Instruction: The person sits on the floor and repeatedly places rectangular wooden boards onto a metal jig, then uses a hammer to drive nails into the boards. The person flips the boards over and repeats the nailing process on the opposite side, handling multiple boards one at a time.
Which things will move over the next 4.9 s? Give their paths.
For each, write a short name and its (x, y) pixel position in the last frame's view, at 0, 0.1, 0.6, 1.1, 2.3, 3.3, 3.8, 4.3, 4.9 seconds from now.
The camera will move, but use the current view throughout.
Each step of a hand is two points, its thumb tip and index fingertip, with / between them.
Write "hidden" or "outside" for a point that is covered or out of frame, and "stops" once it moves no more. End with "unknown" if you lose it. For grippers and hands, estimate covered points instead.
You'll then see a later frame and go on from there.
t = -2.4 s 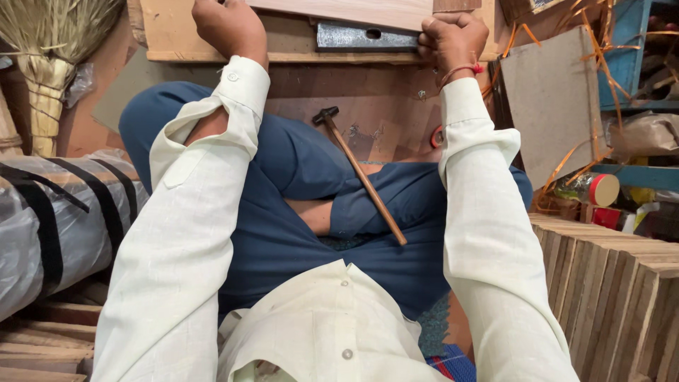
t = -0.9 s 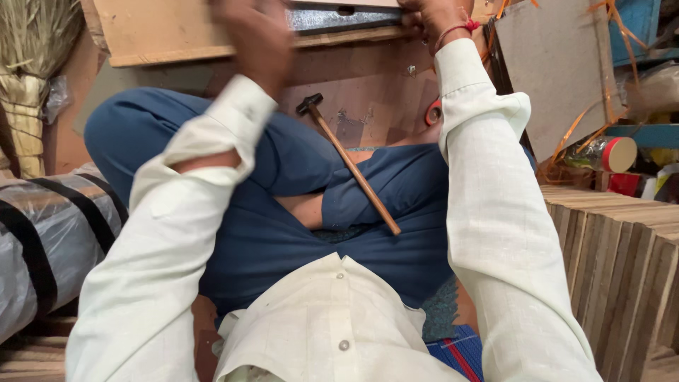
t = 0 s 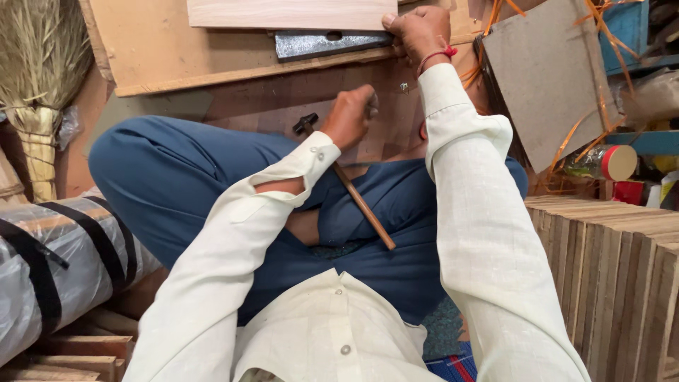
small hammer with wooden handle: (346, 183) (346, 183) (346, 183) (346, 183) (419, 66) (440, 51) (405, 75) (406, 75) (404, 80)
pale wood-grain rectangular board: (292, 11) (291, 8) outside outside outside outside outside (304, 16) outside
left hand: (362, 107)/(372, 102) (358, 84)/(374, 82) (364, 4)/(373, 3) (366, 17)/(371, 17) (372, 19)/(375, 23) (366, 12)/(369, 11) (368, 8)/(372, 3) (261, 4)/outside (351, 126)/(351, 127)
right hand: (386, 17)/(398, 29) (385, 16)/(397, 28) (384, 17)/(397, 31) (346, 138)/(353, 134) (410, 132)/(420, 111) (414, 125)/(430, 103) (409, 130)/(417, 114) (407, 124)/(413, 110) (402, 127)/(406, 116)

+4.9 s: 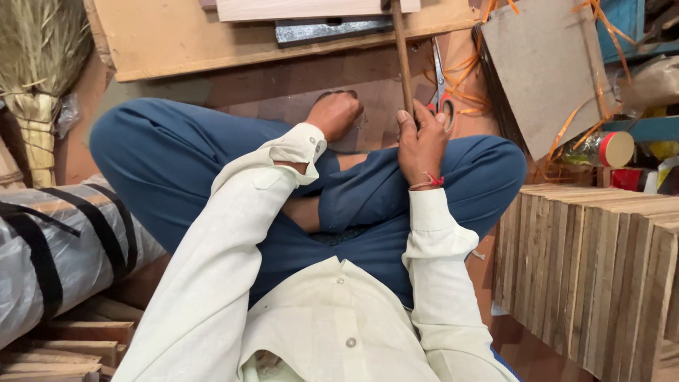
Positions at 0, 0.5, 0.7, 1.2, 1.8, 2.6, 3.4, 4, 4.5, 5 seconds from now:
small hammer with wooden handle: (404, 66) (400, 63) (396, 64) (397, 64) (387, 58) (384, 58) (404, 45) (401, 47) (402, 63) (399, 62)
pale wood-grain rectangular board: (316, 7) (316, 7) (316, 7) (316, 7) (316, 7) (316, 7) outside outside outside outside
left hand: (351, 116)/(351, 117) (352, 108)/(354, 103) (345, 84)/(357, 79) outside/(325, 4) (325, 3)/(331, 6) (321, 4)/(328, 7) outside outside (324, 12)/(332, 3) (324, 82)/(328, 70)
right hand: (402, 114)/(406, 103) (399, 112)/(406, 97) (398, 111)/(402, 98) (399, 113)/(407, 98) (392, 115)/(397, 101) (385, 117)/(391, 103) (399, 115)/(408, 93) (404, 113)/(412, 93) (403, 113)/(414, 98) (400, 111)/(399, 106)

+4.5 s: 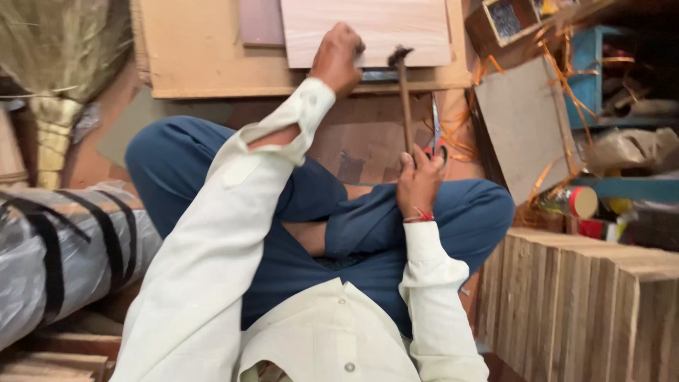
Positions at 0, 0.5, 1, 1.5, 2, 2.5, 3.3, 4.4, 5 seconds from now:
small hammer with wooden handle: (406, 111) (407, 113) (407, 113) (404, 109) (403, 111) (403, 111) (402, 112) (357, 104) (357, 101)
left hand: (343, 61)/(351, 54) (336, 119)/(341, 110) (352, 147)/(351, 149) (349, 118)/(359, 116) (301, 50)/(303, 48) (308, 56)/(309, 55) (303, 51)/(310, 55) (316, 58)/(317, 59) (309, 48)/(298, 48)
right hand: (404, 154)/(414, 142) (404, 152)/(403, 148) (400, 151)/(397, 148) (398, 150)/(398, 144) (400, 152)/(406, 140) (399, 153)/(405, 142) (399, 154)/(403, 143) (372, 154)/(375, 133) (376, 151)/(380, 133)

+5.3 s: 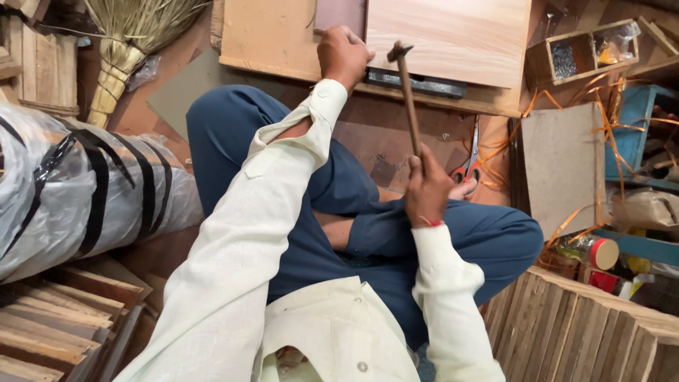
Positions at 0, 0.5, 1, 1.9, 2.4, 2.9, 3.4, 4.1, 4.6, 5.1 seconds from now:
small hammer with wooden handle: (411, 112) (418, 106) (386, 191) (392, 207) stops
pale wood-grain rectangular board: (448, 32) (445, 33) (446, 10) (472, 34) (423, 12) (422, 37) (423, 47) stops
small shiny metal clasp: (446, 137) (446, 137) (446, 137) (446, 137) (455, 135) (465, 133) (421, 155) stops
left hand: (374, 48)/(362, 49) (374, 48)/(360, 48) (375, 47)/(362, 58) (409, 53)/(417, 43) (396, 86)/(399, 70) (404, 128)/(402, 132) (414, 147)/(415, 147) (410, 146)/(412, 144) (400, 149)/(400, 147) (379, 97)/(378, 103)
right hand: (418, 157)/(425, 140) (422, 160)/(432, 143) (390, 204)/(381, 201) (486, 136)/(485, 133) (446, 129)/(454, 127) (461, 132)/(462, 123) (418, 156)/(424, 145) (417, 153)/(424, 149) (416, 156)/(415, 149) (418, 150)/(419, 145)

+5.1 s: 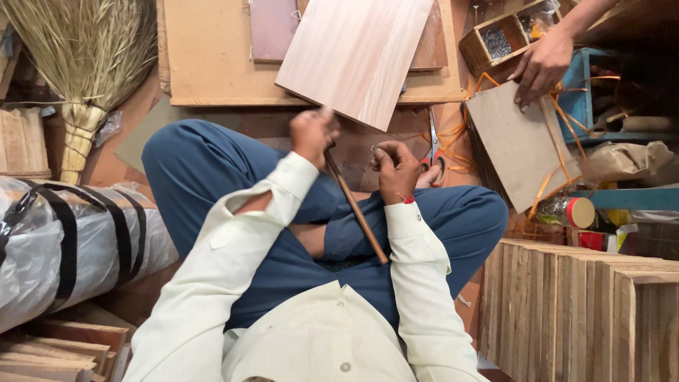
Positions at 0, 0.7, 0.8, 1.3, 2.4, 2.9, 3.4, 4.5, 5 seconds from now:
pale wood-grain rectangular board: (356, 51) (372, 70) (372, 72) (374, 77) (374, 81) (374, 81) (374, 82) (350, 26) (344, 28)
small shiny metal clasp: (376, 155) (377, 140) (377, 140) (378, 143) (375, 143) (373, 143) (368, 143) (356, 95) hidden
left hand: (333, 109)/(334, 115) (363, 134)/(364, 128) (363, 135)/(363, 127) (362, 141)/(364, 135) (361, 143)/(365, 141) (362, 142)/(367, 142) (360, 143)/(367, 149) (299, 81)/(296, 65) (296, 70)/(290, 58)
right hand: (379, 150)/(379, 145) (383, 142)/(380, 141) (383, 142)/(380, 142) (384, 147)/(380, 146) (383, 150)/(377, 148) (380, 144)/(376, 146) (378, 144)/(373, 145) (407, 79)/(412, 68) (399, 75)/(403, 66)

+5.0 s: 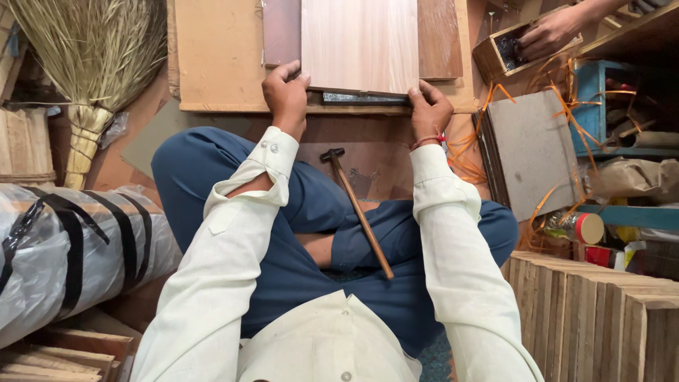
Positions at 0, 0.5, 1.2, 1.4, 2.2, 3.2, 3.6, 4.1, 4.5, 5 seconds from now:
small hammer with wooden handle: (356, 210) (356, 210) (356, 210) (356, 210) (358, 208) (396, 129) (398, 130) (386, 140) (396, 126) (376, 192)
left hand: (307, 73)/(301, 60) (299, 81)/(291, 71) (362, 149)/(363, 141) (366, 151)/(368, 146) (352, 81)/(354, 84) (351, 87)/(359, 89) (354, 88)/(361, 90) (340, 84)/(346, 84) (342, 83)/(348, 84) (321, 69)/(318, 62)
right hand: (412, 82)/(416, 73) (357, 174)/(360, 167) (365, 152)/(367, 153) (368, 151)/(366, 154) (349, 222)/(355, 196) (400, 191)/(406, 174) (402, 189)/(409, 173) (405, 186)/(412, 169) (405, 188)/(413, 172) (377, 222)/(368, 217)

